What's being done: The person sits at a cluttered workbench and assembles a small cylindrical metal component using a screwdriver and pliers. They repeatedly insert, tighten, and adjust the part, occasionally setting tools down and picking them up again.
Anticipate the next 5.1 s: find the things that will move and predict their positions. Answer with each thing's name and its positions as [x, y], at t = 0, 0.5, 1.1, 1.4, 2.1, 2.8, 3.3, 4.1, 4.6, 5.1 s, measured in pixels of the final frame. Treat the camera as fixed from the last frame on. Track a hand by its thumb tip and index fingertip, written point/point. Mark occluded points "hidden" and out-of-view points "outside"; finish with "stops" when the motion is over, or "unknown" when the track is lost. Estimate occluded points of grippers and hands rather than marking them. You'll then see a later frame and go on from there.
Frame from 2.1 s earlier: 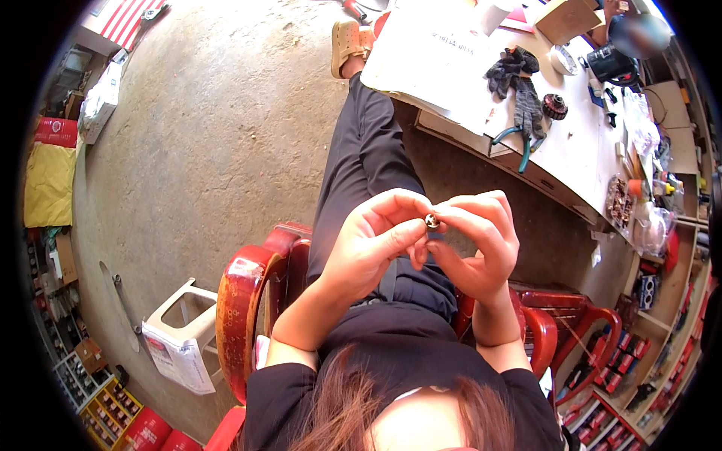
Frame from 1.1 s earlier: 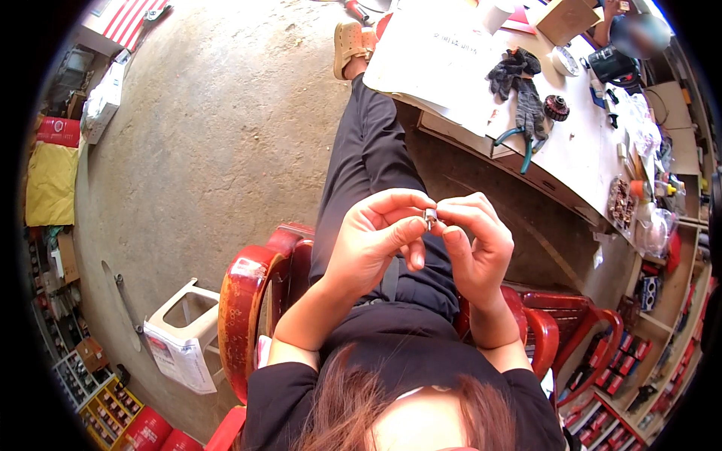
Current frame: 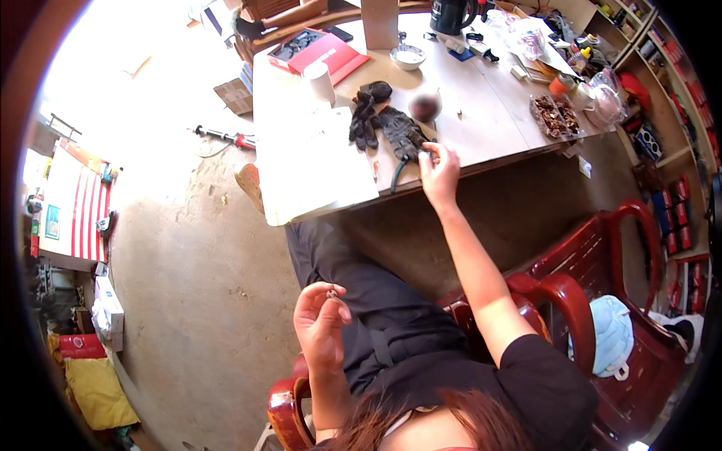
small cylindrical metal motor rotor: [332, 293] [305, 287] [269, 313] [256, 315] [272, 307] [267, 303] [268, 309] stops
bent screwdriver with black and yellow handle: [434, 154] [448, 145] [406, 257] [376, 284] [370, 293] stops
left hand: [331, 299]/[327, 286] [308, 291]/[304, 279] [270, 323]/[267, 302] [249, 323]/[255, 304] [262, 319]/[269, 289] [262, 314]/[263, 287] [263, 318]/[265, 294] [265, 319]/[263, 298] stops
right hand: [424, 156]/[427, 149] [443, 153]/[450, 152] [396, 269]/[380, 260] [378, 307]/[354, 296] [372, 308]/[344, 301] stops

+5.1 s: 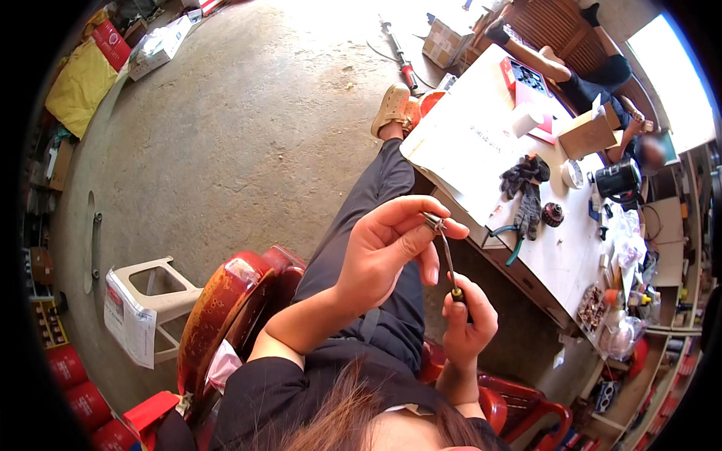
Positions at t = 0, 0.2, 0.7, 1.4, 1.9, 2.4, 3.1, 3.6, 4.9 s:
right hand: [452, 299]/[453, 275] [453, 294]/[455, 270] [457, 300]/[453, 276] [452, 295]/[454, 271] [458, 296]/[455, 272] [467, 295]/[457, 272] [458, 293]/[455, 269] [459, 295]/[459, 268] [475, 294]/[461, 273]

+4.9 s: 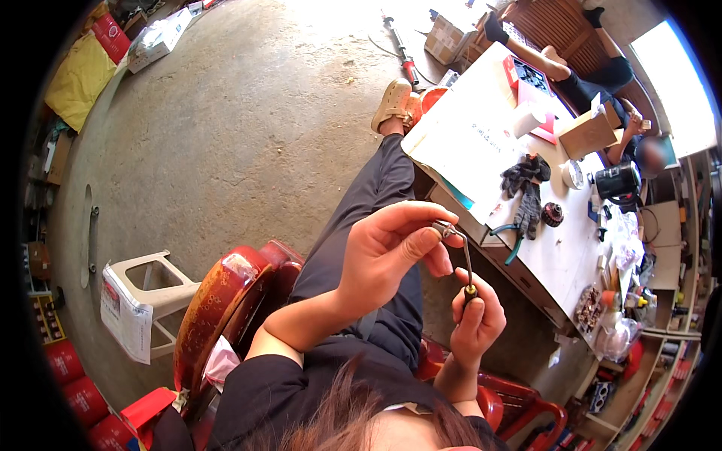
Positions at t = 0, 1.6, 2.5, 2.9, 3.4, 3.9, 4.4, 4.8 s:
small cylindrical metal motor rotor: [442, 229] [451, 234] [456, 266] [456, 268] [455, 271] [439, 248] [441, 245] [451, 264]
bent screwdriver with black and yellow handle: [470, 284] [485, 285] [503, 253] [501, 256] [506, 257] [510, 266] [490, 273] [492, 254]
left hand: [434, 232]/[449, 215] [440, 240]/[457, 219] [447, 276]/[455, 246] [447, 284]/[452, 251] [448, 282]/[456, 251] [431, 254]/[447, 235] [437, 260]/[441, 233] [446, 273]/[454, 247]
right hand: [476, 293]/[462, 272] [486, 296]/[472, 273] [456, 261]/[467, 249] [455, 269]/[458, 265] [462, 270]/[468, 266] [499, 287]/[484, 258] [463, 283]/[464, 262] [459, 261]/[458, 248]

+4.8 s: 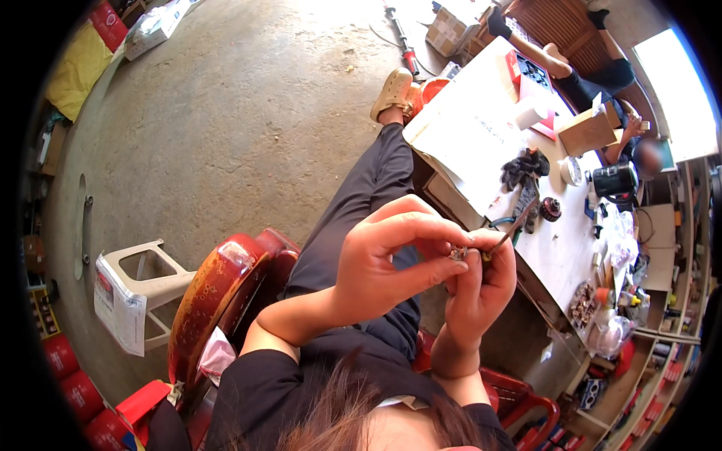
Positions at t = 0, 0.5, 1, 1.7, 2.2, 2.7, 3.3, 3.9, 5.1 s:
small cylindrical metal motor rotor: [458, 254] [456, 254] [438, 226] [431, 220] [428, 214] [429, 216] [425, 214] [416, 218] [430, 219]
bent screwdriver with black and yellow handle: [499, 245] [491, 241] [475, 259] [457, 265] [453, 266] [450, 262] [452, 264] [454, 258] [459, 263]
left hand: [454, 263]/[464, 236] [454, 271]/[454, 239] [429, 224]/[446, 220] [415, 217]/[439, 215] [415, 208]/[435, 210] [413, 209]/[440, 210] [410, 213]/[433, 211] [406, 215]/[425, 213] [415, 214]/[440, 215]
right hand: [465, 251]/[464, 238] [461, 251]/[457, 240] [476, 266]/[450, 265] [452, 271]/[434, 264] [443, 266]/[444, 247] [440, 264]/[442, 245] [443, 266]/[441, 249] [449, 264]/[432, 259] [451, 268]/[442, 254]

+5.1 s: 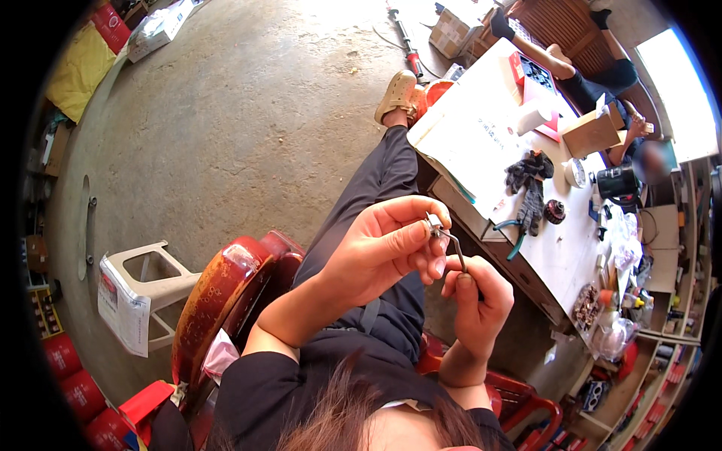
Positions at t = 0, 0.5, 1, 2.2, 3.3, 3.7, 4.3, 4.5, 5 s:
bent screwdriver with black and yellow handle: [464, 267] [455, 261] [449, 259] [464, 271] [457, 266] [455, 263] stops
left hand: [420, 220]/[444, 221] [415, 219]/[442, 212] [414, 219]/[439, 210] [426, 223]/[453, 222] [423, 223]/[446, 217] [424, 225]/[445, 210] [421, 217]/[444, 206] [422, 218]/[443, 208] [426, 221]/[446, 213]
right hand: [455, 273]/[446, 259] [451, 262]/[446, 250] [441, 259]/[446, 241] [457, 275]/[454, 251] [450, 264]/[450, 240] [450, 263]/[450, 238] [438, 253]/[445, 232] [438, 258]/[441, 234] [449, 257]/[452, 228]

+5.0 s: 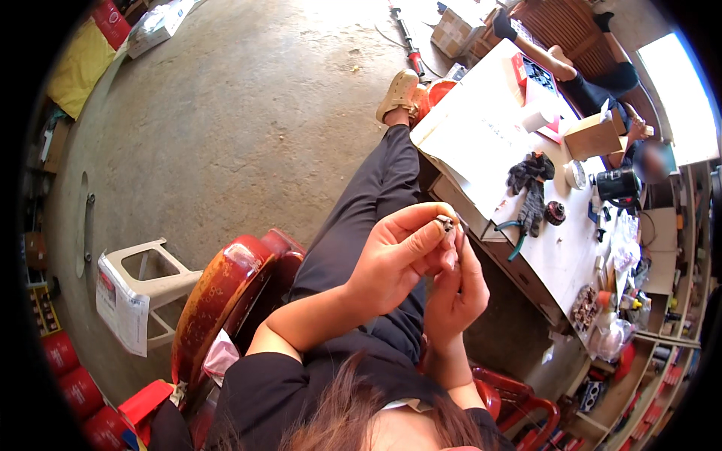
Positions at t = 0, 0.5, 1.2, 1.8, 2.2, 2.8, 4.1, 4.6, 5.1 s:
small cylindrical metal motor rotor: [444, 222] [447, 230] [446, 226] [446, 221] [446, 216] [445, 214] [466, 252] [424, 235] [437, 235]
bent screwdriver with black and yellow handle: [460, 260] [467, 269] [465, 268] [463, 261] [458, 254] [456, 241] [480, 255] [507, 262] [538, 235]
left hand: [434, 223]/[454, 216] [432, 229]/[460, 221] [434, 226]/[459, 217] [438, 225]/[457, 214] [436, 220]/[456, 209] [432, 215]/[455, 208] [450, 248]/[475, 245] [417, 235]/[430, 223] [432, 235]/[446, 223]
right hand: [455, 258]/[458, 230] [458, 280]/[461, 244] [460, 277]/[459, 243] [454, 268]/[460, 236] [448, 257]/[460, 228] [448, 250]/[462, 223] [469, 259]/[474, 232] [523, 246]/[526, 236] [534, 227]/[544, 234]

